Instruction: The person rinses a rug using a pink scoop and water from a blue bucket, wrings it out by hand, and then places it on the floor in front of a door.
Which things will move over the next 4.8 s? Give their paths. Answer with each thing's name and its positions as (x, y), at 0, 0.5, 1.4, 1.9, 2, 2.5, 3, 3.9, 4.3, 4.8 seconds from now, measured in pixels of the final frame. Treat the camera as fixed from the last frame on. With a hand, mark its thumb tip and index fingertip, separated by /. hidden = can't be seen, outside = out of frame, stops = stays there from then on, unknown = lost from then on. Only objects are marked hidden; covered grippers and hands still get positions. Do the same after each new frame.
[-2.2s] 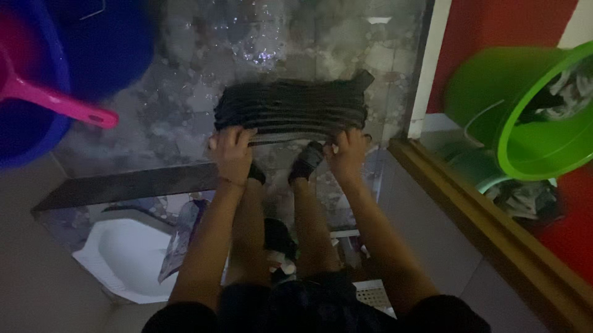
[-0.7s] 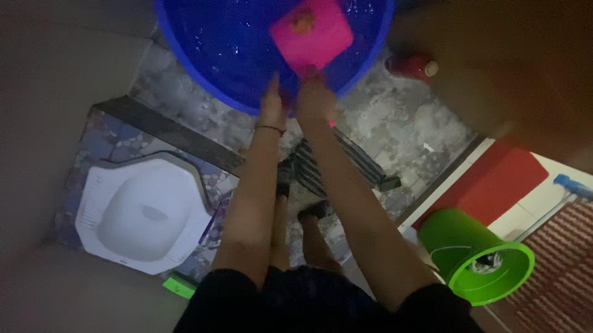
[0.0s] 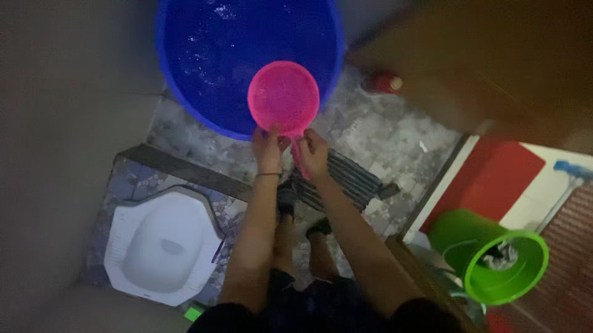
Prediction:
dark striped rug: (343, 180) (343, 180) (343, 180) (343, 180) (343, 180) (343, 180) (343, 180) (345, 181) (341, 186) (358, 176)
pink plastic scoop: (284, 98) (351, 163) (406, 245) (425, 249) (426, 246) (432, 211) (302, 124) (317, 116) stops
left hand: (275, 125)/(271, 120) (341, 186)/(330, 170) (383, 248)/(380, 243) (387, 249)/(387, 248) (386, 246)/(385, 246) (366, 220)/(369, 221) (312, 196)/(314, 199) (321, 190)/(316, 185) (321, 201)/(315, 204) (348, 196)/(342, 187)
right hand: (301, 138)/(297, 138) (360, 192)/(361, 188) (403, 268)/(414, 261) (417, 274)/(421, 272) (416, 274)/(420, 271) (418, 241)/(422, 240) (315, 149)/(323, 141) (343, 206)/(353, 195) (338, 207)/(345, 197) (358, 188)/(359, 186)

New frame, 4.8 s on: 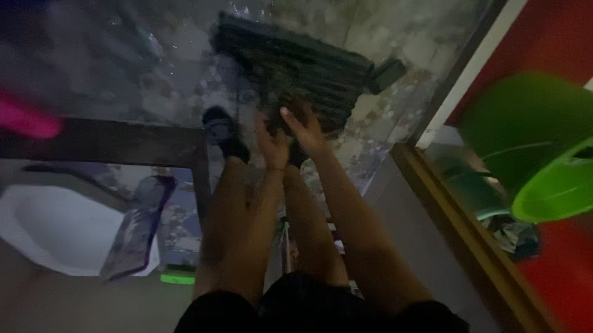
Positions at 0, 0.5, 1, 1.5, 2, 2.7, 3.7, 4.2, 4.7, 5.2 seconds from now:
dark striped rug: (295, 74) (331, 114) (338, 169) (314, 121) (305, 92) (247, 33) (211, 74) (198, 83) (220, 76) (268, 46)
pink plastic scoop: (20, 117) (20, 117) (20, 117) (20, 117) (20, 117) (20, 117) outside outside outside outside
left hand: (278, 122)/(265, 107) (303, 159)/(293, 138) (325, 150)/(313, 124) (274, 134)/(267, 124) (353, 172)/(330, 179) (255, 133)/(250, 115) (240, 118)/(241, 128) (222, 123)/(222, 113) (250, 102)/(254, 95) (258, 70)/(254, 67)
right hand: (282, 106)/(295, 95) (373, 173)/(381, 148) (390, 267)/(384, 252) (392, 204)/(389, 192) (356, 160)/(382, 111) (239, 111)/(238, 79) outside outside outside (359, 64)/(382, 40)

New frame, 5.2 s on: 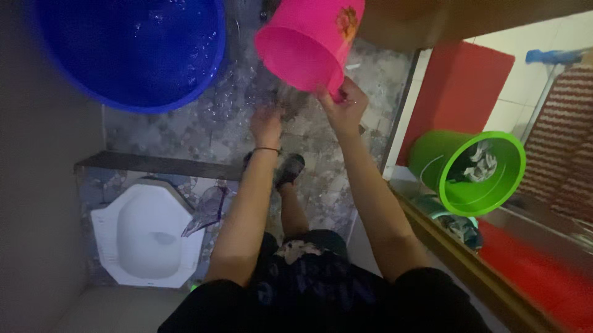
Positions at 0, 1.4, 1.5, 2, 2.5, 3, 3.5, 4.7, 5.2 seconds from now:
dark striped rug: (285, 104) (229, 103) (225, 103) (211, 115) (218, 116) (268, 90) (277, 68) (284, 58) (285, 23)
pink plastic scoop: (309, 43) (194, 40) (175, 30) (168, 29) (154, 47) (243, 0) outside outside outside
left hand: (282, 110)/(279, 110) (250, 103)/(248, 100) (253, 105)/(256, 111) (253, 117)/(254, 125) (259, 120)/(257, 110) (267, 64)/(264, 63) (273, 27)/(268, 8) outside/(270, 7) outside
right hand: (319, 86)/(327, 83) (238, 89)/(236, 60) (215, 73)/(209, 46) (181, 57)/(183, 49) (189, 70)/(188, 77) (271, 52)/(271, 44) (301, 29)/(314, 18) (300, 19)/(303, 10) (307, 14)/outside

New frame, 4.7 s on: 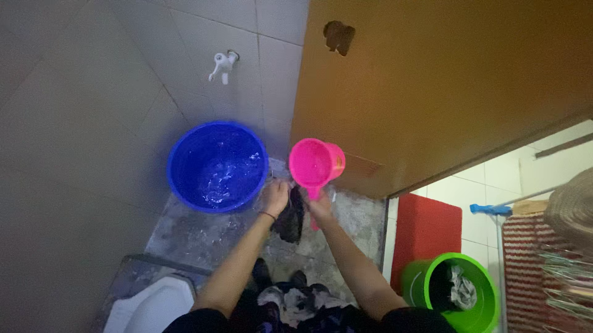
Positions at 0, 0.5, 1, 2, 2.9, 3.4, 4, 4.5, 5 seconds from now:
dark striped rug: (291, 216) (291, 194) (274, 198) (277, 206) (260, 235) (247, 244) (248, 244) (260, 235) (280, 210)
pink plastic scoop: (316, 164) (333, 162) (335, 147) (352, 153) (264, 187) (251, 179) (217, 193) (253, 184) (300, 180)
left hand: (283, 182)/(284, 186) (280, 161)/(285, 164) (230, 177)/(235, 173) (270, 208)/(266, 199) (284, 244)/(278, 245) (272, 252)/(270, 265) (270, 255)/(268, 268) (284, 236)/(284, 242) (294, 218)/(289, 216)
right hand: (302, 193)/(304, 188) (306, 190)/(310, 181) (304, 181)/(311, 168) (320, 180)/(332, 175) (272, 216)/(283, 206) (260, 199)/(260, 194) (235, 202)/(237, 209) (269, 205)/(269, 208) (310, 208)/(313, 201)

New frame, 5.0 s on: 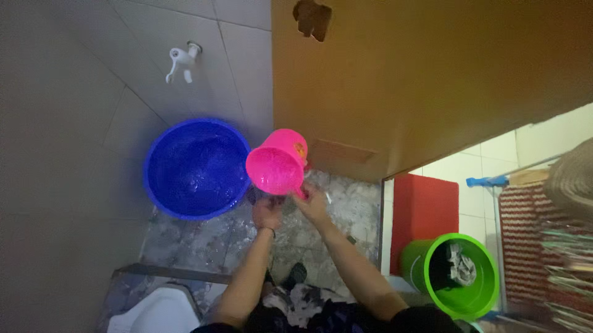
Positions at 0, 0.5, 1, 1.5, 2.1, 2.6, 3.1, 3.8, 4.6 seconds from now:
dark striped rug: (262, 196) (290, 209) (287, 207) (279, 210) (276, 210) (246, 220) (236, 237) (229, 234) (251, 217)
pink plastic scoop: (278, 164) (297, 158) (296, 158) (293, 157) (276, 164) (250, 171) (220, 159) (191, 175) (264, 168)
left hand: (277, 203)/(273, 202) (279, 195)/(274, 190) (283, 196)/(275, 195) (278, 201)/(276, 191) (271, 200)/(268, 194) (265, 227)/(255, 229) (262, 244)/(261, 249) (258, 239)/(259, 244) (273, 213)/(275, 203)
right hand: (290, 193)/(294, 185) (304, 188)/(312, 186) (302, 190)/(311, 186) (301, 194)/(311, 188) (286, 198)/(298, 192) (257, 199)/(264, 188) (228, 176)/(228, 171) (193, 179)/(203, 188) (272, 195)/(276, 187)

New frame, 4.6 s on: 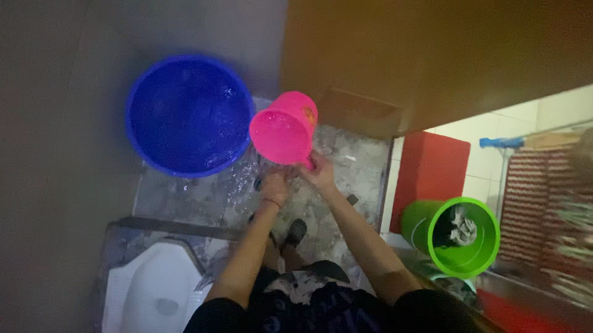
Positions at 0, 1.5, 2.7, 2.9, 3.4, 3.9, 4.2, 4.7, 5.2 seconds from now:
dark striped rug: (265, 181) (285, 176) (282, 171) (306, 172) (322, 194) (362, 232) (363, 233) (373, 231) (372, 233)
pink plastic scoop: (284, 129) (287, 126) (183, 112) stops
left hand: (290, 178)/(292, 167) (277, 167)/(276, 166) (295, 199)/(292, 197) (307, 204)/(307, 203) (323, 205)/(298, 190) (342, 254)/(340, 226) (328, 251)/(325, 226) (370, 243)/(367, 223) (325, 228)/(330, 216)
right hand: (297, 163)/(302, 153) (302, 169)/(309, 161) (306, 172)/(295, 185) (314, 184)/(310, 182) (327, 249)/(323, 239) (401, 231)/(370, 219) (373, 242)/(370, 236) (352, 252)/(382, 230) (400, 255)/(405, 236)

